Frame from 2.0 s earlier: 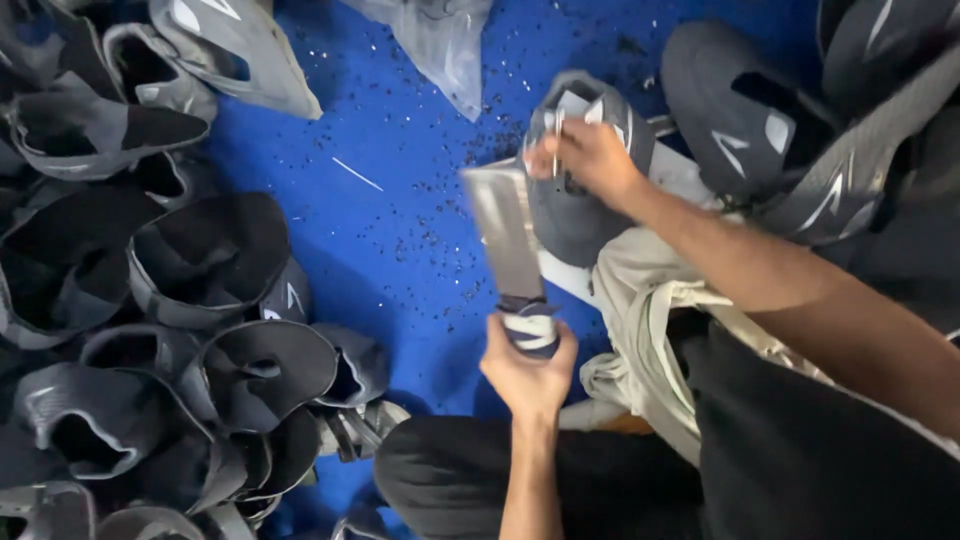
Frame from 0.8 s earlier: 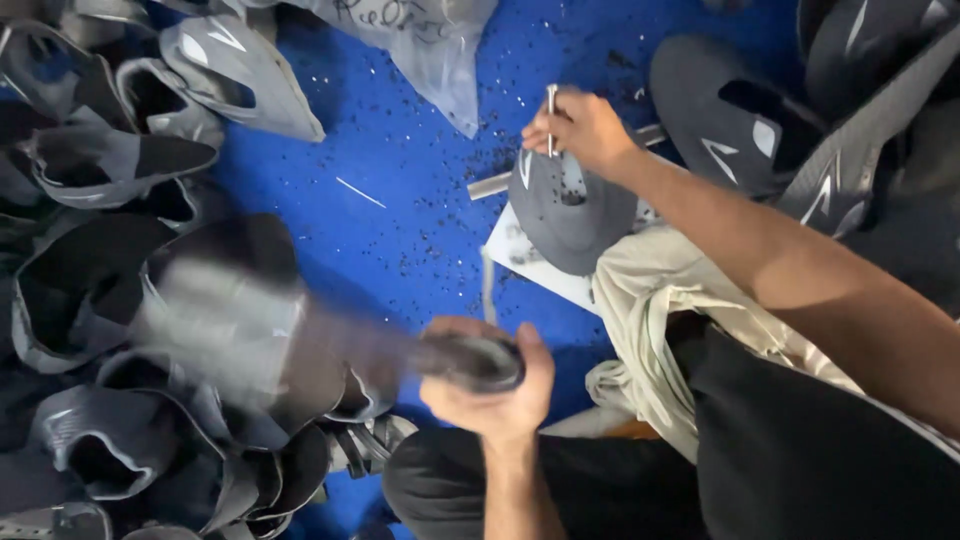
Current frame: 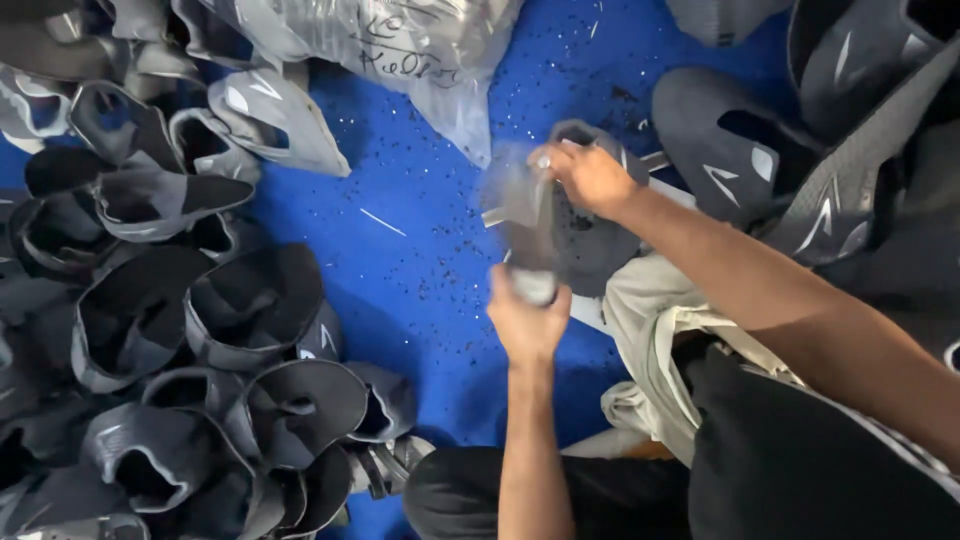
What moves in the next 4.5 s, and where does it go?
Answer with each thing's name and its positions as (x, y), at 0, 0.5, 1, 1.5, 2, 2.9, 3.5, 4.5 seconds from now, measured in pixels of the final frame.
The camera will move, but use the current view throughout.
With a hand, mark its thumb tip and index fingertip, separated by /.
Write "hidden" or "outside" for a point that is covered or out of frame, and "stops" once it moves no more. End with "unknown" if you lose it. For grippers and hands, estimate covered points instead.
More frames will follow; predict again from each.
flat metal bar with wrapped handle: (528, 240) (563, 401) (563, 401) (563, 401) (563, 401) (563, 401) (560, 397) (495, 482)
thin metal hole punch: (543, 164) (645, 137) (588, 132) outside hidden hidden (595, 197) (592, 177)
grey shoe upper: (593, 225) (577, 200) (511, 130) hidden hidden hidden hidden hidden
grey shoe upper: (725, 15) (725, 15) (725, 15) (703, 17) (554, 216) (582, 207) stops
left hand: (558, 283)/(525, 278) (527, 296)/(491, 282) (480, 146)/(499, 145) (393, 345)/(411, 304) (514, 203)/(498, 191) (607, 313)/(602, 278) (597, 424)/(547, 393) (572, 389)/(509, 385)
right hand: (550, 171)/(538, 163) (638, 144)/(627, 139) (598, 137)/(578, 120) (700, 2)/outside (585, 199)/(588, 129) (633, 218)/(638, 205) (593, 203)/(584, 205) (589, 182)/(583, 186)

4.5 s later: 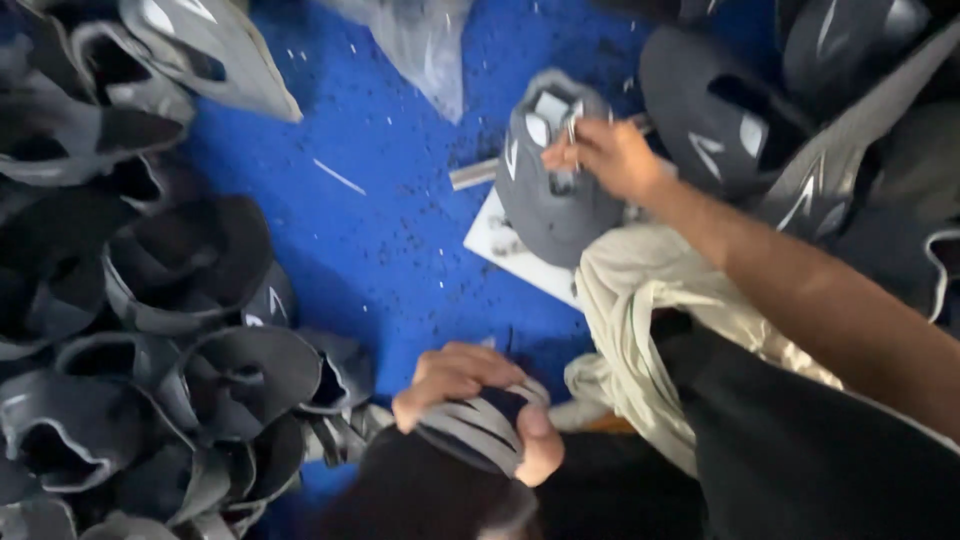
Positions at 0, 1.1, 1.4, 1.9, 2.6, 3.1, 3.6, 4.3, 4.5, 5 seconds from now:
flat metal bar with wrapped handle: (450, 480) (545, 237) (449, 242) (484, 281) (466, 274) (409, 323) (403, 383) (523, 218) (515, 339) (639, 389)
thin metal hole punch: (571, 145) (566, 147) (581, 83) (560, 119) (538, 143) (542, 128) (548, 107) (598, 71) (614, 59) (659, 22)
grey shoe upper: (555, 180) (555, 180) (555, 180) (555, 180) (555, 180) (555, 180) (555, 180) (555, 180) (555, 180) (399, 40)
left hand: (541, 380)/(471, 373) (573, 283)/(525, 255) (571, 298)/(497, 277) (539, 327)/(514, 318) (537, 320)/(498, 322) (536, 334)/(492, 333) (539, 331)/(498, 328) (546, 278)/(510, 265) (552, 378)/(507, 382) (389, 150)/(365, 141)
right hand: (568, 150)/(561, 155) (567, 147)/(554, 144) (572, 84)/(568, 92) (554, 109)/(552, 109) (534, 145)/(525, 147) (534, 128)/(531, 137) (537, 107)/(531, 117) (540, 138)/(524, 122) (589, 77)/(587, 74) (665, 46)/(643, 19)

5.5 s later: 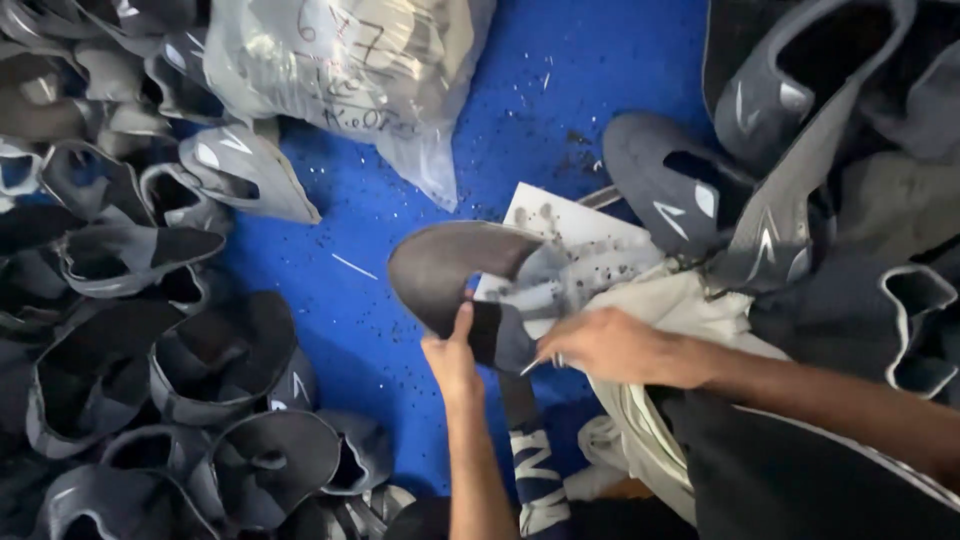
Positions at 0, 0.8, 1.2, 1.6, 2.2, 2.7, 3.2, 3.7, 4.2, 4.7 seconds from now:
flat metal bar with wrapped handle: (528, 442) (528, 442) (513, 414) (339, 422) (381, 495) (341, 524) (397, 449) (416, 439) (393, 376) (478, 338)
thin metal hole punch: (537, 363) (595, 291) (553, 235) (550, 246) (552, 223) (549, 205) (549, 199) (545, 178) (524, 245) (522, 246)
grey shoe upper: (480, 288) (531, 248) stops
left hand: (460, 305)/(457, 291) (573, 344)/(558, 299) (563, 462)/(502, 418) (532, 430)/(448, 402) (523, 394)/(477, 399) (531, 382)/(494, 387) (534, 356)/(494, 357) (534, 337)/(498, 337) (503, 396)/(471, 395) (533, 379)/(511, 377)
right hand: (574, 334)/(551, 339) (610, 285)/(574, 256) (546, 240)/(543, 240) (554, 260)/(544, 261) (548, 237)/(539, 240) (542, 216)/(534, 218) (544, 208)/(534, 209) (541, 183)/(531, 182) (515, 244)/(509, 250) (516, 250)/(510, 253)

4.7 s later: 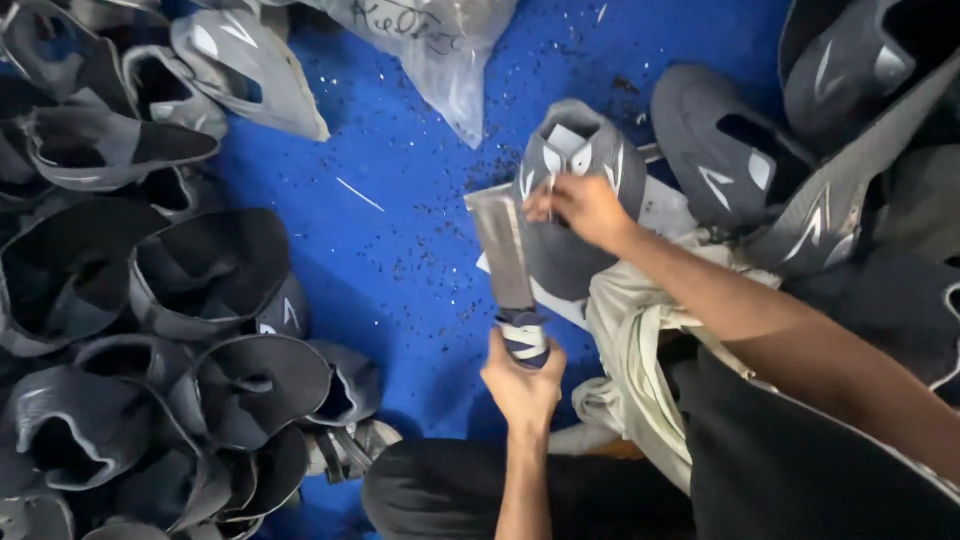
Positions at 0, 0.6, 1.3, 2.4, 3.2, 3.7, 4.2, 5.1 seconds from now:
flat metal bar with wrapped handle: (511, 285) (490, 279) (446, 479) (553, 422) (553, 422) (553, 422) (553, 422) (561, 357)
thin metal hole punch: (550, 197) (557, 156) (556, 153) (783, 121) (633, 257) hidden hidden (575, 176)
grey shoe upper: (727, 147) (727, 147) (727, 147) (727, 132) (584, 314) (547, 102) (567, 197) (572, 202)
left hand: (551, 335)/(528, 331) (551, 335)/(522, 334) (539, 340)/(487, 340) (504, 362)/(472, 347) (528, 308)/(520, 295) (500, 157)/(526, 102) (569, 289)/(584, 253) (579, 435)/(524, 372)
right hand: (543, 200)/(536, 203) (550, 152)/(542, 158) (549, 156)/(545, 163) (771, 122)/(764, 113) (618, 277)/(597, 264) (612, 92)/(563, 52) (646, 259)/(602, 219) (577, 187)/(570, 192)

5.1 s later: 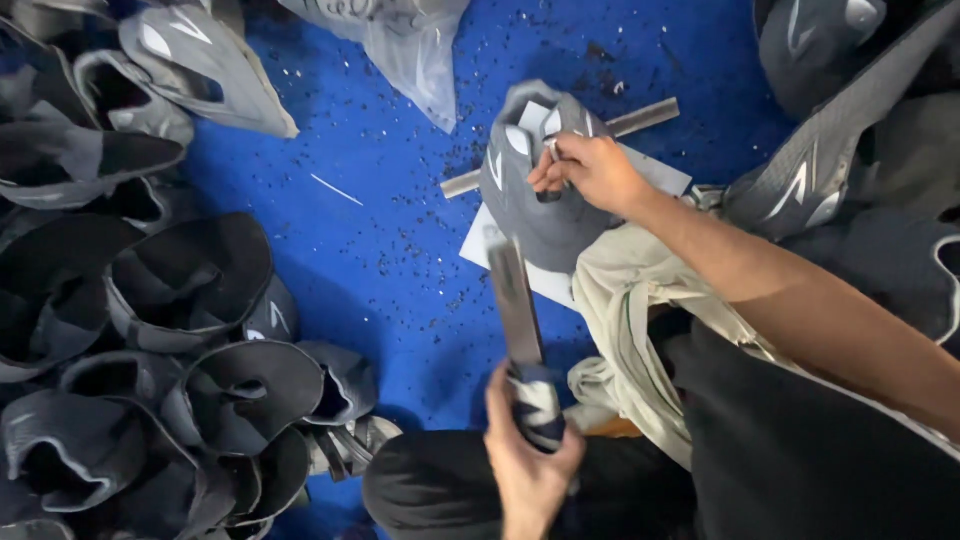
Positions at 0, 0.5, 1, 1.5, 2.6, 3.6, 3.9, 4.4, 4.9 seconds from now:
flat metal bar with wrapped handle: (525, 353) (540, 258) (442, 479) (335, 426) (334, 451) (478, 339) (337, 412) (356, 345) (370, 316)
thin metal hole punch: (552, 154) (565, 160) (558, 155) (557, 130) (556, 97) (517, 197) (526, 151) (525, 133) (520, 112)
left hand: (566, 419)/(508, 360) (576, 323)/(545, 302) (538, 375)/(486, 381) (543, 332)/(502, 330) (540, 315)/(479, 317) (528, 327)/(503, 327) (514, 335)/(461, 336) (512, 329)/(475, 337) (514, 322)/(474, 325)
right hand: (555, 165)/(548, 171) (564, 169)/(553, 169) (553, 162)/(554, 170) (549, 130)/(536, 138) (547, 98)/(543, 102) (535, 199)/(516, 198) (521, 146)/(511, 152) (519, 132)/(511, 140) (513, 111)/(508, 118)

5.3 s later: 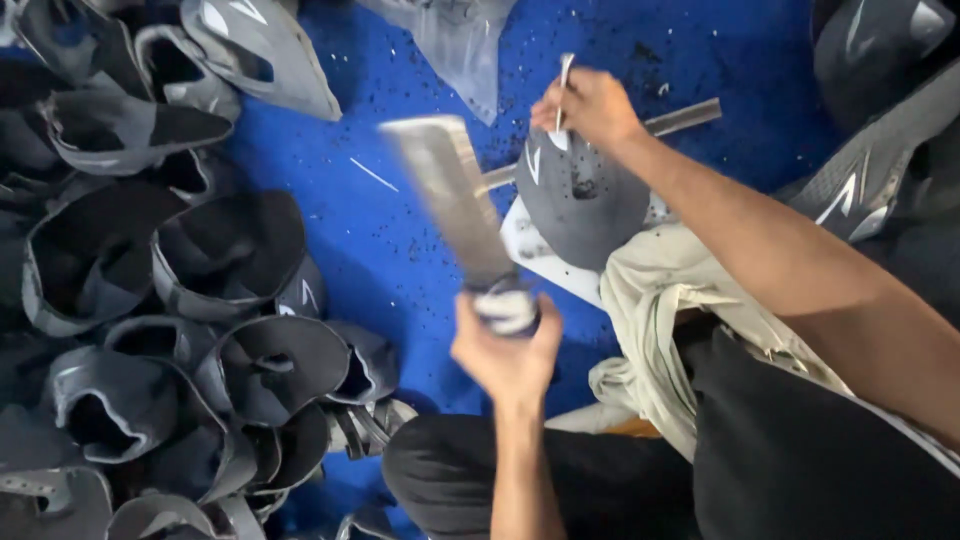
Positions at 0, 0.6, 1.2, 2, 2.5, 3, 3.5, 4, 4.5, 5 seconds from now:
flat metal bar with wrapped handle: (473, 233) (533, 378) (560, 393) (560, 393) (560, 393) (560, 393) (564, 376) (489, 473) (515, 282) (564, 244)
thin metal hole punch: (562, 93) (653, 82) (899, 35) (603, 217) (636, 3) (617, 88) (602, 155) (600, 186) (604, 144) (602, 142)
grey shoe upper: (582, 183) (582, 183) (620, 85) hidden hidden hidden (337, 475) stops
grey shoe upper: (878, 48) (878, 48) outside (672, 300) (563, 34) (591, 167) (599, 171) stops
left hand: (545, 297)/(512, 292) (563, 424)/(510, 409) (478, 61)/(548, 83) (626, 338)/(652, 296) (509, 53)/(510, 28) (591, 281)/(599, 235) (586, 419)/(533, 369) (578, 400)/(497, 356) (583, 330)/(547, 327) (600, 303)/(571, 286)
right hand: (557, 90)/(551, 98) (655, 68)/(643, 78) (885, 38)/outside (594, 240)/(593, 211) (612, 24)/outside (665, 221)/(643, 177) (599, 156)/(593, 152) (603, 180)/(590, 182) (597, 135)/(591, 143) (600, 155)/(588, 153)

